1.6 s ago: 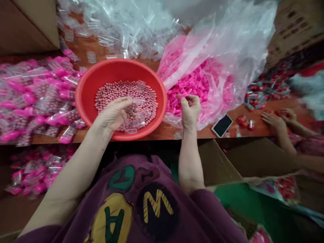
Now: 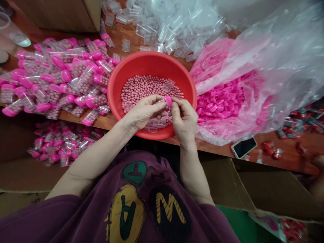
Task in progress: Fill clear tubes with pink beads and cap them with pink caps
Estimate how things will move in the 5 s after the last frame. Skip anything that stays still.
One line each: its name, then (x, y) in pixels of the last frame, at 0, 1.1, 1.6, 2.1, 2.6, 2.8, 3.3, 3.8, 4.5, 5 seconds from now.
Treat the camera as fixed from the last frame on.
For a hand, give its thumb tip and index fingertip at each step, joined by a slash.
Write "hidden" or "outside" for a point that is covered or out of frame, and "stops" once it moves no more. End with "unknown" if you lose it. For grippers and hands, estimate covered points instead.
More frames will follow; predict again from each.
clear tube of pink beads: (163, 107) (163, 109) (159, 108) (96, 50) hidden hidden hidden hidden hidden hidden
pink flip cap: (169, 101) (167, 101) (163, 99) (93, 35) hidden hidden hidden hidden hidden hidden
clear tube of pink beads: hidden hidden hidden hidden hidden (153, 106) (156, 94) (136, 91) (162, 97) (165, 108)
left hand: (173, 100)/(168, 101) (174, 104)/(167, 101) (177, 102)/(166, 103) (96, 38)/(95, 33) (143, 103)/(143, 101) (141, 103)/(144, 103) (142, 80)/(141, 74) (128, 61)/(133, 67) (163, 94)/(167, 95) (164, 109)/(167, 106)
right hand: (173, 103)/(168, 99) (151, 116)/(166, 93) (155, 111)/(160, 99) (154, 103)/(156, 90) (159, 103)/(155, 101) (154, 106)/(150, 101) (160, 95)/(155, 90) (134, 97)/(133, 95) (169, 92)/(162, 88) (175, 105)/(173, 97)

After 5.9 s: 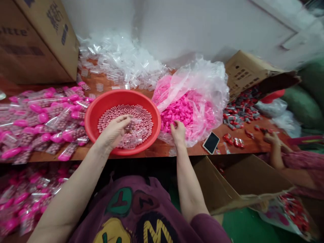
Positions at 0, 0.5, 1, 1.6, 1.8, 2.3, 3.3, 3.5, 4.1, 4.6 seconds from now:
clear tube of pink beads: (129, 126) (129, 127) (129, 128) (131, 127) (131, 128) (131, 130) (135, 131) (135, 131) (132, 132) hidden
pink flip cap: (175, 125) (129, 117) (128, 118) (130, 118) (131, 119) (130, 121) (135, 122) (135, 123) (133, 125) hidden
left hand: (133, 119)/(133, 116) (134, 123)/(134, 119) (132, 122)/(133, 121) (132, 122)/(133, 120) (134, 123)/(134, 122) (135, 124)/(134, 124) (137, 125)/(136, 124) (139, 127)/(138, 123) (133, 124)/(134, 128) unknown
right hand: (172, 122)/(172, 121) (132, 119)/(132, 118) (132, 123)/(130, 123) (136, 124)/(132, 120) (135, 124)/(135, 118) (134, 128)/(129, 126) (128, 136)/(132, 117) (130, 136)/(133, 118) (125, 134)/(130, 123) (131, 124)/(129, 120)

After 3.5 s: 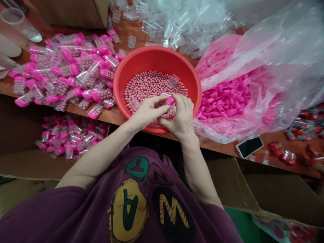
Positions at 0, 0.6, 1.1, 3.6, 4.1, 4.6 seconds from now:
left hand: (176, 106)/(174, 101) (167, 101)/(167, 106) unknown
right hand: (159, 114)/(169, 93) (153, 110)/(162, 98) (162, 100)/(159, 94) unknown

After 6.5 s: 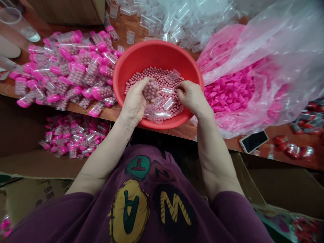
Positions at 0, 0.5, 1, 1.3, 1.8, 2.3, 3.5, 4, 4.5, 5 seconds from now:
clear tube of pink beads: (150, 90) (158, 98) (157, 97) (158, 98) (161, 99) (166, 94) (164, 98) (163, 101) (167, 100) (165, 103)
pink flip cap: hidden hidden hidden (218, 98) (228, 99) (176, 86) (168, 87) (167, 92) (170, 91) (167, 93)
left hand: (149, 70)/(156, 79) (160, 86)/(163, 88) (160, 86)/(162, 88) (161, 87)/(163, 89) (164, 92)/(166, 88) (164, 104)/(174, 89) (170, 88)/(170, 94) (170, 91)/(171, 96) (175, 93)/(170, 95) (178, 90)/(168, 97)
right hand: (178, 90)/(174, 90) (224, 97)/(218, 97) (213, 96)/(216, 95) (213, 95)/(217, 96) (219, 96)/(223, 90) (177, 93)/(172, 80) (173, 90)/(167, 85) (170, 98)/(163, 93) (172, 95)/(172, 82) (157, 104)/(163, 91)

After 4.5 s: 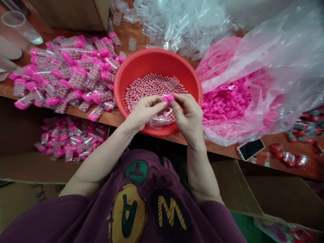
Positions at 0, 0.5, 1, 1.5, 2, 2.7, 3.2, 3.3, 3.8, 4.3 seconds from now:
clear tube of pink beads: (165, 107) (163, 110) (124, 83) hidden hidden hidden hidden hidden hidden hidden
pink flip cap: (169, 99) (166, 100) (127, 73) hidden hidden hidden hidden hidden hidden hidden
clear tube of pink beads: hidden hidden hidden (146, 102) (139, 94) (161, 101) (160, 110) (161, 110) (160, 109) (159, 102)
left hand: (173, 101)/(169, 103) (176, 98)/(167, 105) (127, 71)/(128, 78) (140, 77)/(138, 78) (126, 75)/(130, 74) (160, 97)/(165, 97) (164, 104)/(164, 108) (163, 104)/(163, 108) (161, 103)/(161, 105) (159, 90)/(163, 93)
right hand: (170, 103)/(171, 90) (156, 110)/(162, 97) (163, 104)/(171, 84) (150, 102)/(147, 100) (139, 100)/(135, 99) (171, 106)/(170, 88) (161, 116)/(166, 108) (161, 115)/(165, 107) (164, 111)/(171, 113) (194, 109)/(190, 107)

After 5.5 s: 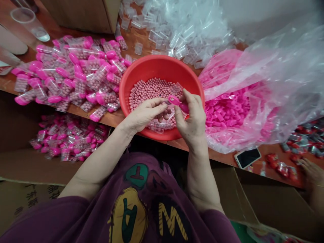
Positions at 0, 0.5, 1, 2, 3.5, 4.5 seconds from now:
pink flip cap: (176, 103) (172, 104) (170, 103) (170, 106) hidden hidden
left hand: (172, 103)/(172, 104) (174, 106)/(172, 109) (175, 106)/(170, 110) (177, 108)/(171, 110) (146, 81)/(146, 78) (144, 79)/(138, 71)
right hand: (176, 107)/(177, 89) (174, 109)/(171, 102) (175, 110)/(169, 103) (165, 114)/(166, 102) (146, 106)/(140, 105) (163, 94)/(159, 93)

